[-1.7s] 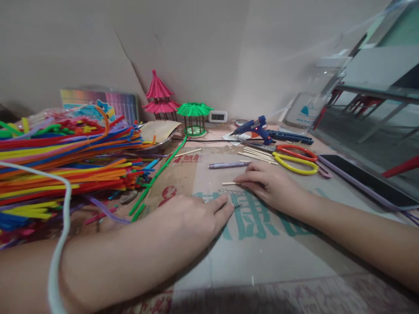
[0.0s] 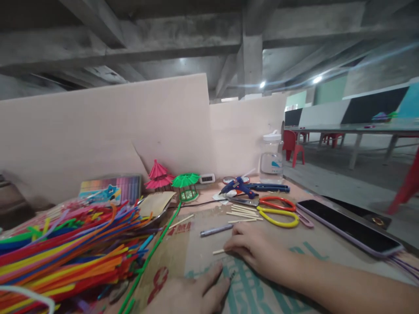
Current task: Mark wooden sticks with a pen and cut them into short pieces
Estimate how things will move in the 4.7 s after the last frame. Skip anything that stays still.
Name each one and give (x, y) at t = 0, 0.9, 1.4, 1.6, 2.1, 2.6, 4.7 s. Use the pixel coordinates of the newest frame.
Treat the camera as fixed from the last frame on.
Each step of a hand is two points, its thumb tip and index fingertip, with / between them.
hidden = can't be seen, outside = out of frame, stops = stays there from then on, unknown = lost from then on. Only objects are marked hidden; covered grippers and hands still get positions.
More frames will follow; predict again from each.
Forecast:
left hand: (210, 302)/(227, 283) outside/(234, 287) outside/(238, 285) outside/(238, 283) outside/(237, 283) outside/(236, 287) unknown
right hand: (231, 246)/(225, 252) (236, 253)/(228, 258) (235, 255)/(226, 260) (235, 257)/(225, 260) (236, 258)/(224, 261) (236, 258)/(225, 261) (242, 235)/(235, 233)

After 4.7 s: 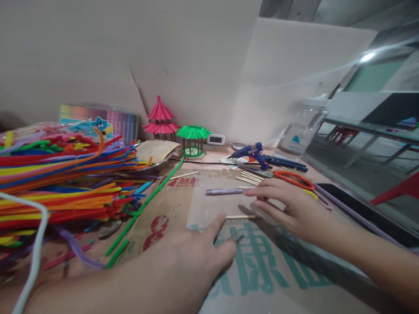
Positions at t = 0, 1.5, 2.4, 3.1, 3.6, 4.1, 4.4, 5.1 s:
purple pen: (226, 191) (288, 211) (283, 208) (284, 210) (279, 210) stops
right hand: (257, 200)/(245, 197) (238, 208)/(255, 213) stops

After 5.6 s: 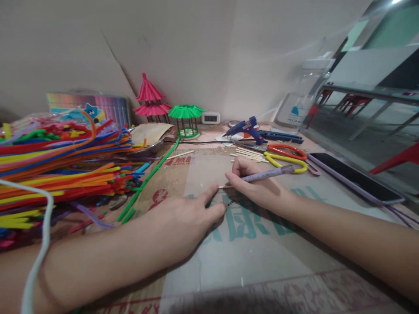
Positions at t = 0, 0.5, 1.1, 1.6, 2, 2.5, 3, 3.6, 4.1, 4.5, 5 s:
purple pen: (262, 175) (250, 190) (267, 185) (253, 199) (249, 201) (256, 175) (250, 184) (247, 188) (247, 191) stops
thin wooden stick: (228, 187) (223, 180) (223, 184) (222, 188) (221, 191) hidden hidden hidden hidden hidden hidden
thin wooden stick: (180, 154) (185, 151) (191, 157) (219, 176) (216, 188) (232, 159) (227, 170) (224, 180) (222, 180) stops
left hand: (195, 217)/(221, 208) (190, 171)/(188, 172) (183, 164)/(184, 165) (205, 186)/(208, 182) (212, 194)/(216, 192) (213, 204)/(217, 193) (216, 211)/(223, 207) (198, 208)/(219, 197) (195, 211)/(222, 198) stops
right hand: (225, 175)/(236, 180) (231, 178)/(228, 182) (236, 168)/(231, 171) (230, 184)/(227, 183) (225, 191)/(222, 189) (236, 161)/(235, 164) (230, 172)/(231, 173) (228, 176)/(228, 174) (231, 178)/(228, 182) (230, 179)/(226, 182) (229, 180)/(224, 184)

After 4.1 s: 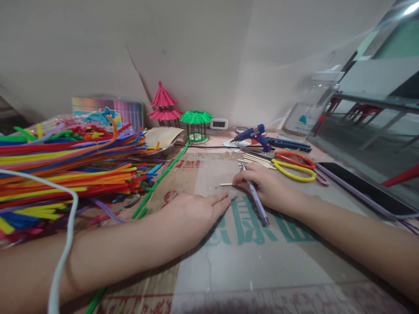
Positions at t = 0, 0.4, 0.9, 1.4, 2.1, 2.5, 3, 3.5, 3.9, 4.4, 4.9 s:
purple pen: (255, 196) (254, 197) (253, 197) (252, 197) (251, 198) (250, 198) (251, 198) (250, 198) (250, 198) (251, 198) (274, 190)
right hand: (239, 183)/(236, 186) (238, 183)/(234, 186) (237, 185)/(232, 188) (234, 186)/(229, 188) (233, 187)/(228, 188) (232, 186)/(227, 188) (232, 186)/(227, 188) (232, 187)/(228, 189) (232, 186)/(228, 189) (232, 186)/(227, 189) (239, 180)/(229, 176)

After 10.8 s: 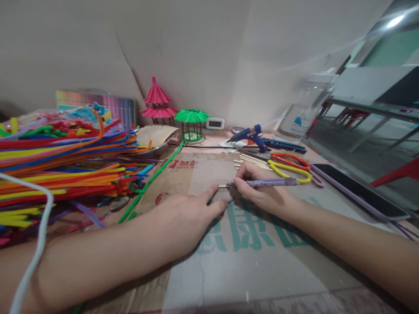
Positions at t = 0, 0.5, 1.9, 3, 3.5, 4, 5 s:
purple pen: (264, 182) (264, 182) (265, 193) (272, 189) (266, 189) (240, 206) (250, 189)
long green pipe cleaner: (154, 178) (154, 178) (154, 178) hidden (165, 175) stops
right hand: (234, 181)/(240, 185) (236, 177)/(237, 182) (237, 184)/(235, 187) (240, 179)/(234, 179) (239, 172)/(237, 171) (221, 215)/(224, 201) (241, 186)/(233, 179)

